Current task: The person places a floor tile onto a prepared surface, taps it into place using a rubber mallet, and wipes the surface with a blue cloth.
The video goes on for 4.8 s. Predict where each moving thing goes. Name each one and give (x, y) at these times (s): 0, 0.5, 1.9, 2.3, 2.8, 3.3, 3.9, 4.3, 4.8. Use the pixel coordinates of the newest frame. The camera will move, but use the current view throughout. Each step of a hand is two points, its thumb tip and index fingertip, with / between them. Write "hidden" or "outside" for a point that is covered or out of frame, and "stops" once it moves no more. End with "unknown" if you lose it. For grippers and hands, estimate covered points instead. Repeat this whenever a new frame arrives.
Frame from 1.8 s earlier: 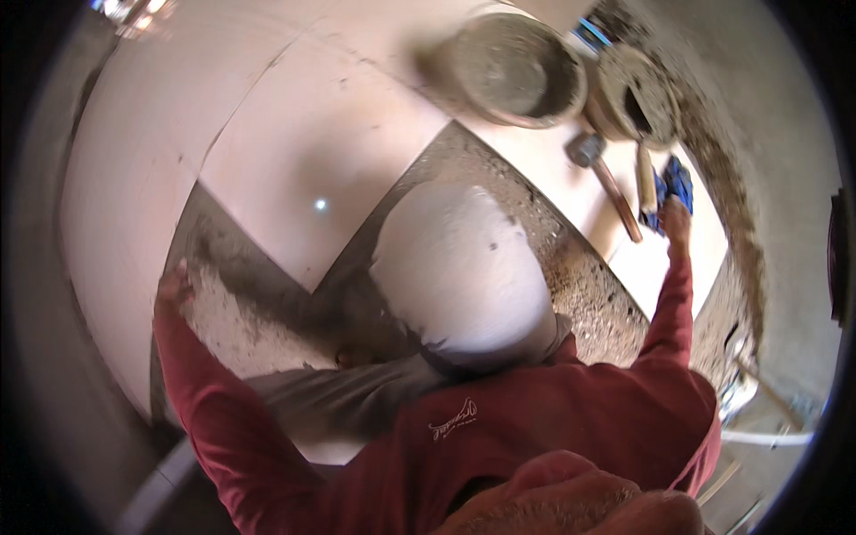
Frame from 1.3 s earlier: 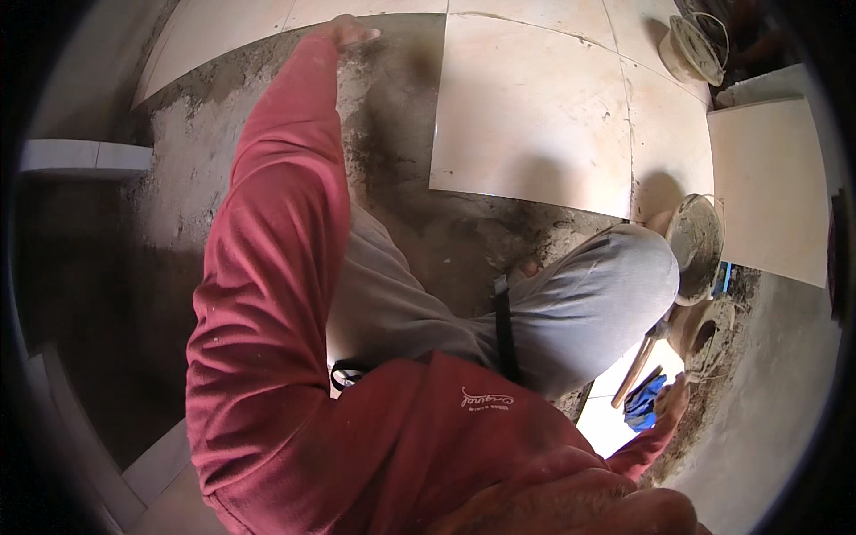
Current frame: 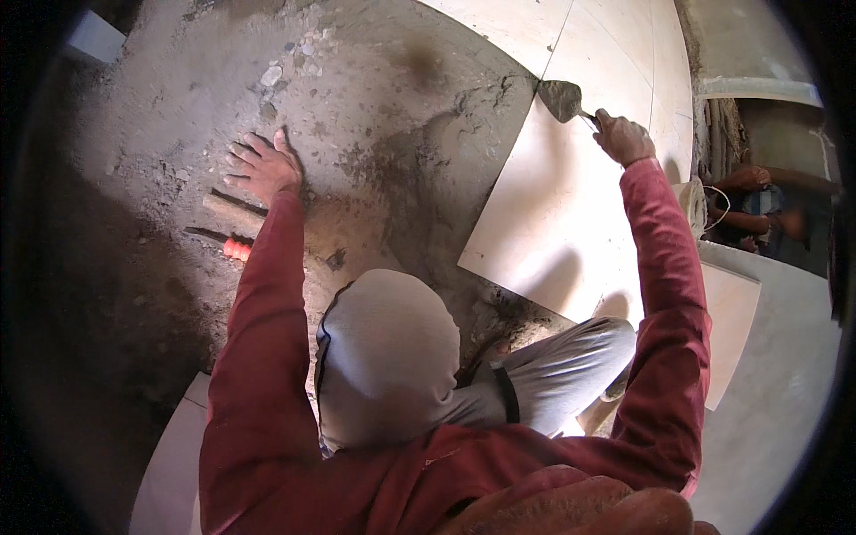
steel trowel with wooden handle: (578, 110) (553, 165) (405, 198) (412, 172) (436, 158) (475, 127) (446, 120) (462, 117) (413, 34)
left hand: (277, 135)/(242, 136) (281, 135)/(243, 136) (251, 223)/(227, 204) (247, 223)/(225, 205) (247, 229)/(226, 208) (245, 233)/(225, 210) (248, 236)/(226, 212) (249, 239)/(228, 215) (253, 242)/(231, 218)
right hand: (598, 133)/(604, 122) (580, 192)/(571, 184) (407, 178)/(406, 186) (417, 147)/(416, 157) (451, 135)/(446, 139) (484, 110)/(479, 115) (426, 103)/(429, 113) (448, 118)/(469, 113) (398, 31)/(416, 28)

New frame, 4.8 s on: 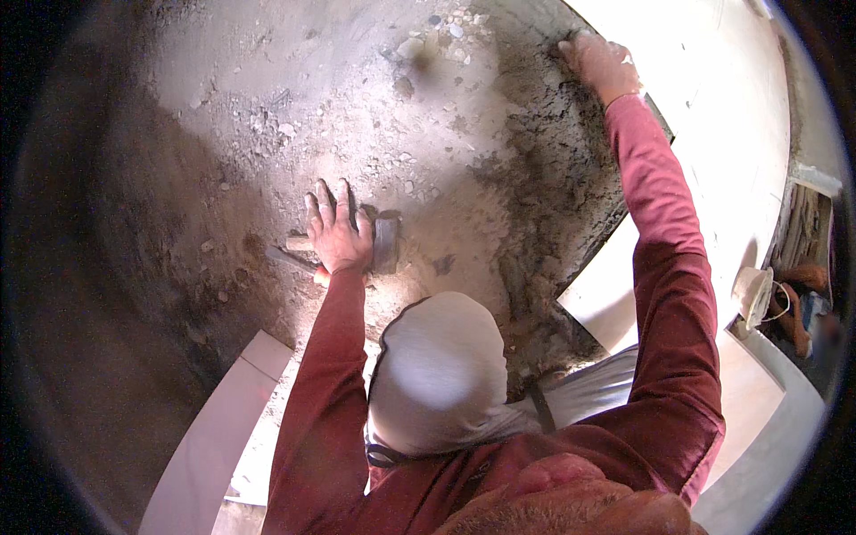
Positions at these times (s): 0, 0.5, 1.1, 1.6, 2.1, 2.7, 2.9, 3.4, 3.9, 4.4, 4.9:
steel trowel with wooden handle: (572, 51) (588, 77) (603, 107) (564, 136) (527, 199) (539, 216) (542, 222) (615, 405) (619, 393) (586, 371) (547, 341)
left hand: (361, 214)/(342, 183) (357, 218)/(343, 185) (352, 224)/(341, 189) (347, 212)/(341, 184) (344, 204)/(339, 179) (336, 198)/(329, 171) (328, 189)/(323, 163) stops
right hand: (562, 45)/(578, 47) outside (603, 129)/(608, 126) (557, 157)/(568, 148) (526, 236)/(533, 229) (472, 265)/(487, 272) (501, 264)/(517, 261) (582, 430)/(591, 429) (601, 408)/(603, 408) (561, 399)/(568, 400) (528, 380)/(540, 370)

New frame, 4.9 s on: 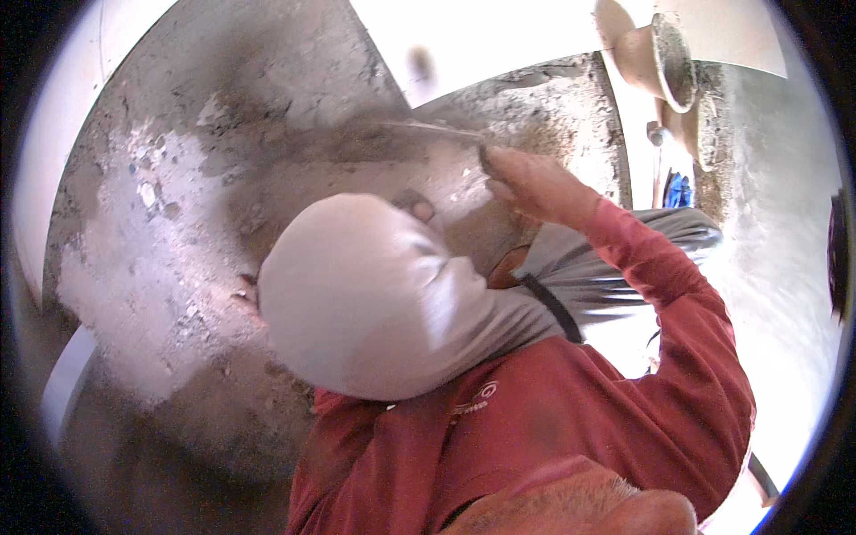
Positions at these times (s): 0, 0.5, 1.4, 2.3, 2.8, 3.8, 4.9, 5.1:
steel trowel with wooden handle: (461, 138) (595, 98) (594, 145) (546, 137) (550, 134) outside (266, 83) outside
right hand: (497, 183)/(497, 161) (611, 132)/(622, 128) (594, 136)/(593, 155) (551, 143)/(559, 147) (555, 132)/(544, 144) outside (275, 87)/(273, 85) outside

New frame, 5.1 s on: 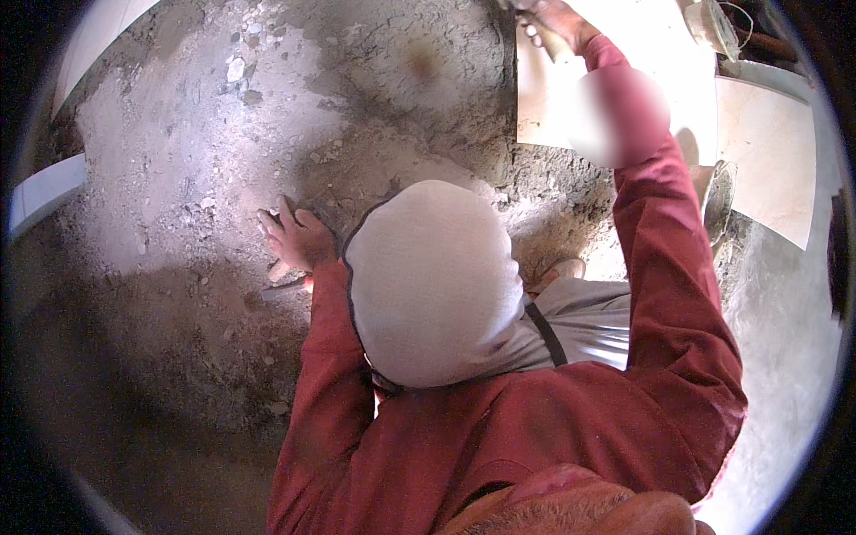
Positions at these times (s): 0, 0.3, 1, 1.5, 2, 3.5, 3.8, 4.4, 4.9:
rubber mallet with wooden handle: (670, 270) (670, 270) (670, 270) (670, 270) (670, 270) (670, 270) (670, 270) (667, 268) (646, 229)
steel trowel with wooden handle: (528, 19) (521, 93) (325, 69) (364, 149) (311, 39) (724, 306) (718, 284) (715, 295) (715, 295)
left hand: (298, 212)/(280, 199) (298, 212)/(280, 199) (302, 215)/(282, 201) (303, 215)/(284, 200) (298, 210)/(276, 197) (279, 191)/(259, 172) (309, 32)/outside (539, 63)/(537, 45) (578, 113)/(580, 55)
right hand: (503, 4)/(500, 11) (533, 119)/(528, 123) (322, 92)/(325, 89) (409, 168)/(415, 153) (330, 76)/(338, 82) (723, 312)/(724, 314) (715, 290)/(720, 284) (648, 293)/(654, 294) (630, 270)/(626, 267)

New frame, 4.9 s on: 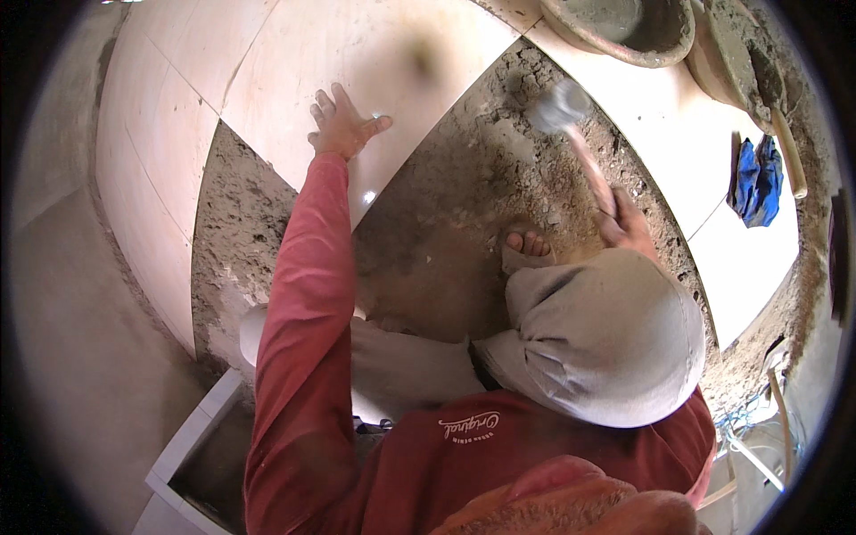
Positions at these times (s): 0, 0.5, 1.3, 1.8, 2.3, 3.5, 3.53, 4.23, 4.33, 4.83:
rubber mallet with wooden handle: (575, 136) outside (419, 19) (418, 59) (374, 155) (370, 105) (368, 94) (475, 21) (464, 14) outside
left hand: (391, 122)/(334, 86) (391, 119)/(340, 84) (395, 117)/(345, 83) (389, 113)/(347, 76) (334, 160)/(304, 112) (342, 147)/(318, 113) (350, 139)/(326, 105) (415, 103)/(359, 76) (415, 104)/(361, 76) (341, 95)/(294, 71)
right hand: (599, 210)/(604, 200) (478, 77)/(503, 72) (467, 95)/(493, 89) (455, 109)/(484, 102) (433, 175)/(457, 157) (435, 160)/(447, 133) (440, 160)/(452, 132) (499, 93)/(522, 90) (495, 83)/(517, 72) outside

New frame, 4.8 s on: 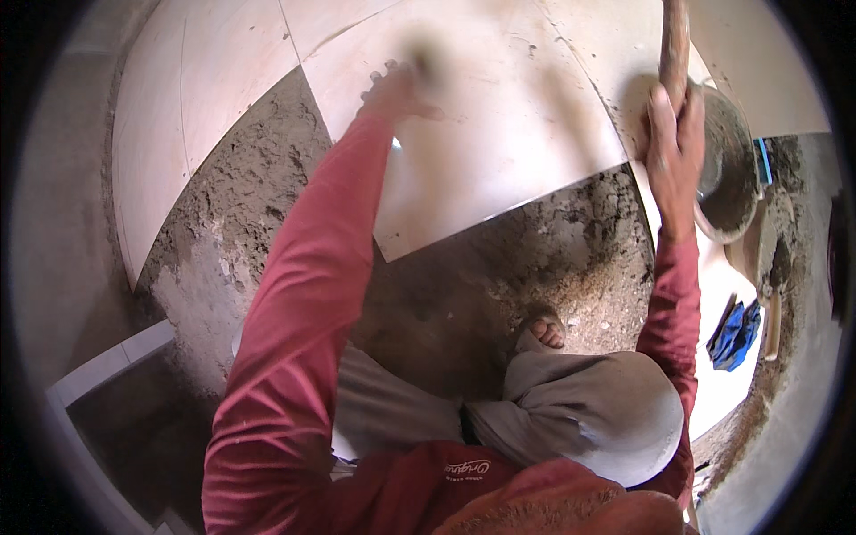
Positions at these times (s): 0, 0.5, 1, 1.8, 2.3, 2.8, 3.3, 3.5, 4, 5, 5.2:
rubber mallet with wooden handle: (675, 33) outside outside outside outside (560, 5) outside outside (528, 9) (552, 51) (569, 67)
right hand: (653, 94)/(653, 95) (538, 9)/(556, 22) (484, 24)/(510, 24) (481, 6)/(499, 7) (558, 2)/(573, 10) (541, 7)/(564, 15) (526, 13)/(548, 27) (535, 3)/(554, 8) (533, 22)/(557, 19) (552, 107)/(566, 105) (564, 132)/(579, 136)

